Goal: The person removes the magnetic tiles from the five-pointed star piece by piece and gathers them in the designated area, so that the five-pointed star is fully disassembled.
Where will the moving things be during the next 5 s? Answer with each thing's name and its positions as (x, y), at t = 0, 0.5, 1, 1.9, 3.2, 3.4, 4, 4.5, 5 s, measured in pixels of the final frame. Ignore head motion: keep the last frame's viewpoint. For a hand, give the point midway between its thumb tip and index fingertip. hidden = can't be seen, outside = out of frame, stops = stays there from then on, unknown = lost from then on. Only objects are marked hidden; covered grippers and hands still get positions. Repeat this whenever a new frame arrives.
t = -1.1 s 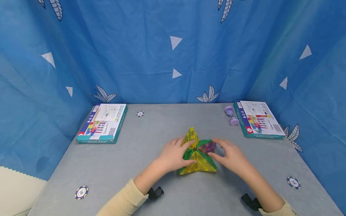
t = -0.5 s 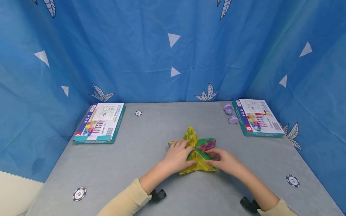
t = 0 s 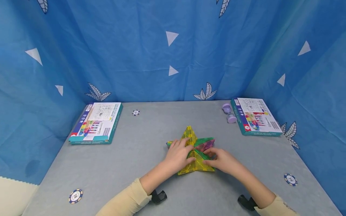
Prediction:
green triangular tile: (203, 155) (202, 156) (201, 156) (201, 157) (220, 146) (225, 125) (212, 116) stops
right hand: (202, 159) (203, 161) (202, 162) (201, 162) (221, 151) (228, 130) (216, 115) (217, 114) (222, 144)

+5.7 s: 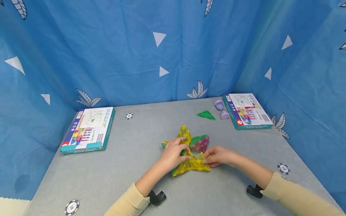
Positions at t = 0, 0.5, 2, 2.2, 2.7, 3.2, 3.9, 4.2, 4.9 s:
small yellow triangular tile: (201, 158) (209, 162) (182, 113) stops
yellow triangular tile: (198, 166) (198, 166) (198, 166) (198, 166) (198, 166) (198, 166) (196, 163) (198, 163) (224, 133)
right hand: (204, 162) (212, 163) (185, 113) (188, 113) (196, 114) (199, 161) (199, 168) (205, 169) (227, 129)

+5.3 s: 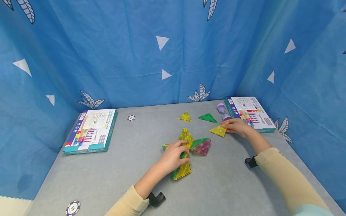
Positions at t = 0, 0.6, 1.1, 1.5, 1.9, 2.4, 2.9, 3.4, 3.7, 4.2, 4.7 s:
yellow triangular tile: (184, 170) (184, 170) (184, 170) (184, 170) (185, 170) (187, 169) (196, 168) (190, 130) (170, 110) (161, 120) (161, 121)
right hand: (223, 125) (224, 126) (213, 137) (189, 165) (187, 167) (190, 167) (195, 165) (193, 123) (174, 107) (165, 116) (166, 116)

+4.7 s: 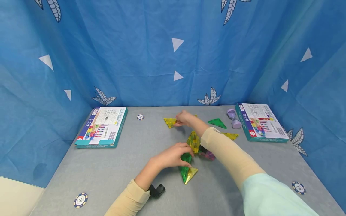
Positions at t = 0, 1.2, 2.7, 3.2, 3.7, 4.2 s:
small yellow triangular tile: (191, 173) (191, 173) (236, 154) (246, 148) stops
right hand: (175, 118) (200, 166) (241, 153) (248, 145) (251, 142) (197, 170)

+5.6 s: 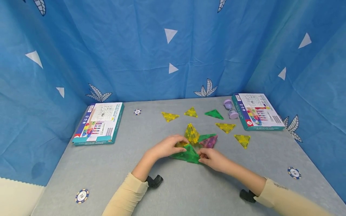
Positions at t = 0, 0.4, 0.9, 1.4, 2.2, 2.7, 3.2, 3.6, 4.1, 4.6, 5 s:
green triangular tile: (192, 155) (204, 139) (200, 125) stops
green triangular tile: (180, 155) (182, 155) (182, 155) (182, 155) (184, 158) (185, 161) (197, 154) (174, 122) (167, 129) (170, 128) (170, 128)
yellow triangular tile: (181, 144) (182, 145) (182, 144) (182, 145) (180, 151) (180, 154) stops
left hand: (187, 148) (187, 149) (187, 149) (187, 149) (188, 151) (186, 155) stops
right hand: (198, 161) (210, 141) (204, 121) (203, 118) (188, 157) (190, 159) (198, 151) (179, 119) (171, 125) (184, 126) (203, 159)

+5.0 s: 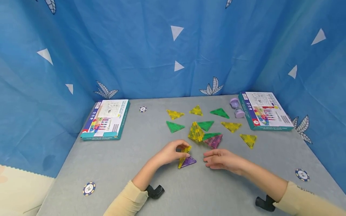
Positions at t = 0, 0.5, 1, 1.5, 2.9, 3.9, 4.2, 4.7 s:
magnetic tile star structure: (203, 136) (203, 136) (203, 136) (203, 136) (203, 136) (200, 144) (193, 147) (191, 164)
yellow triangular tile: (184, 154) (185, 155) (180, 152) (154, 122) stops
purple triangular tile: (189, 161) (189, 161) (187, 160) (188, 160) (187, 160) (193, 172) (193, 158) (179, 128)
left hand: (190, 153) (191, 153) (182, 148) (148, 121) (181, 122) (195, 146) (192, 151) (186, 164)
right hand: (207, 158) (195, 158) (193, 159) (193, 161) (193, 161) (197, 169) (198, 157) (183, 128)

